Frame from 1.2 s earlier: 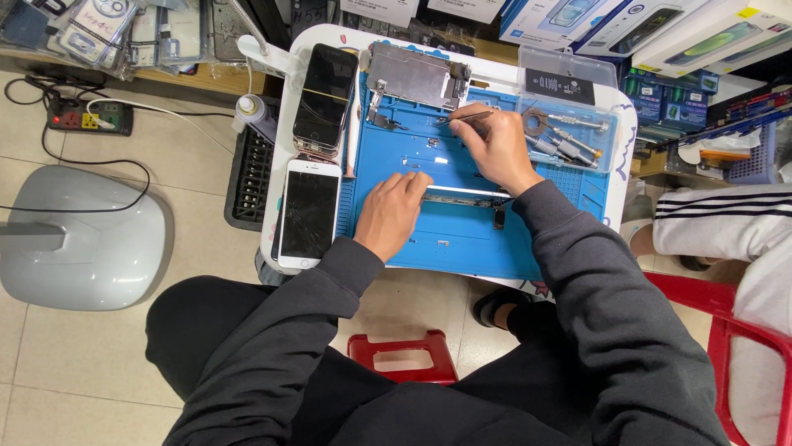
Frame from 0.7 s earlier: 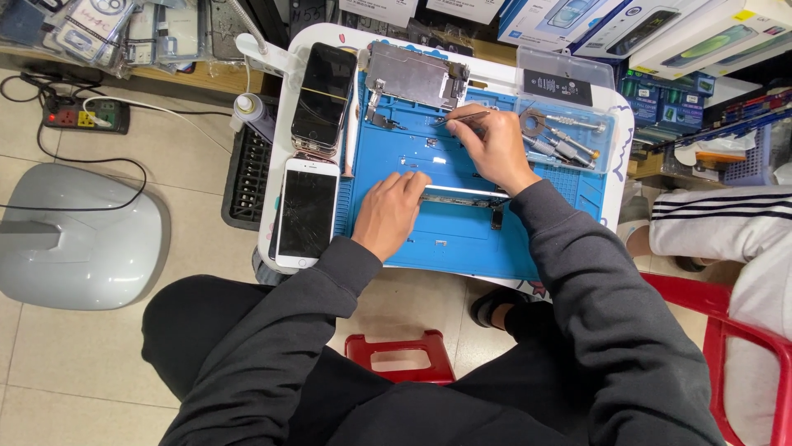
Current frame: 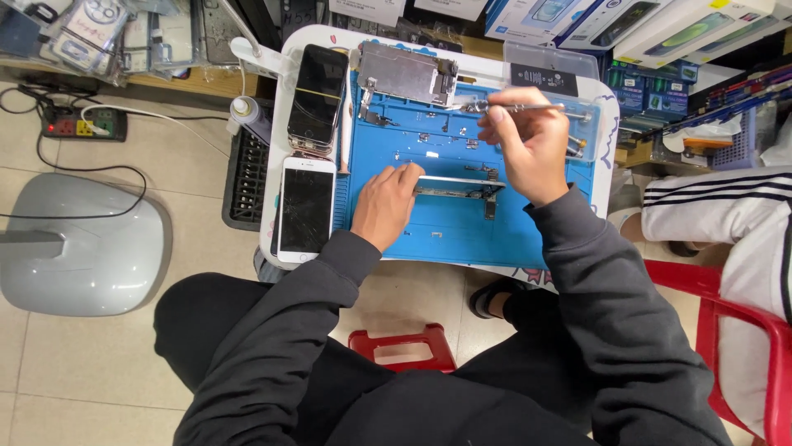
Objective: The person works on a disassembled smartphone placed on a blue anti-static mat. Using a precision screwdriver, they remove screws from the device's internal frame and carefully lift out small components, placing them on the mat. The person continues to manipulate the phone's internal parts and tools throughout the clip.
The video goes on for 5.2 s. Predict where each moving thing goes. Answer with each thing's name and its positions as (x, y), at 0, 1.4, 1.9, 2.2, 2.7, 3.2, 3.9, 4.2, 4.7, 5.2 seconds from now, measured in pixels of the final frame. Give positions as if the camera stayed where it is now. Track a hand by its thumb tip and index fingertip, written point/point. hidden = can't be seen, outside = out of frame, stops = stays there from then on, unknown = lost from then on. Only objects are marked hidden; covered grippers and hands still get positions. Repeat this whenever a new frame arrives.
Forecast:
curved metal tweezers: (520, 107) (443, 198) (445, 203) (443, 204) (443, 205) (448, 213) (483, 214) (480, 216) stops
right hand: (495, 108)/(489, 100) (451, 205)/(448, 200) (446, 209)/(449, 206) (444, 209)/(446, 205) (448, 209)/(448, 208) (452, 214)/(452, 214) (485, 216)/(477, 210) (482, 217)/(475, 210) (478, 217)/(470, 208) (477, 217)/(468, 207)

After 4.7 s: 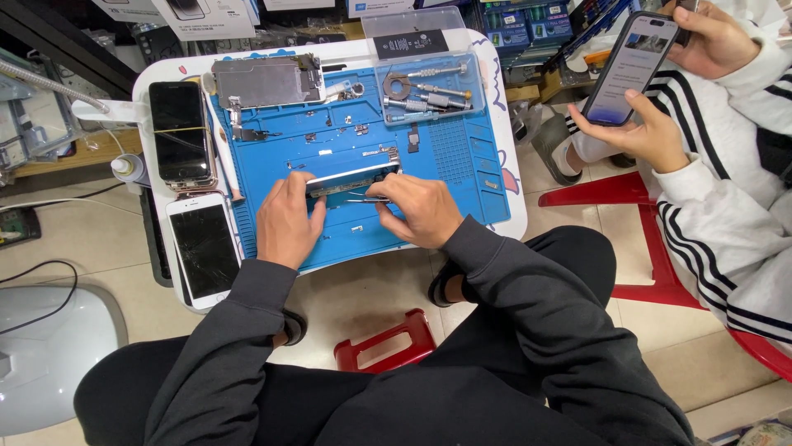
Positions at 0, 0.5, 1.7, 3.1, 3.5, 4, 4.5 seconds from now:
curved metal tweezers: (377, 201) (376, 202) (393, 174) (606, 67) (603, 74) (617, 64) (369, 178)
right hand: (379, 201)/(368, 195) (379, 201)/(366, 195) (395, 178)/(390, 168) (601, 83)/(590, 76) (608, 79)/(600, 70) (615, 74)/(607, 63) (375, 180)/(370, 177)

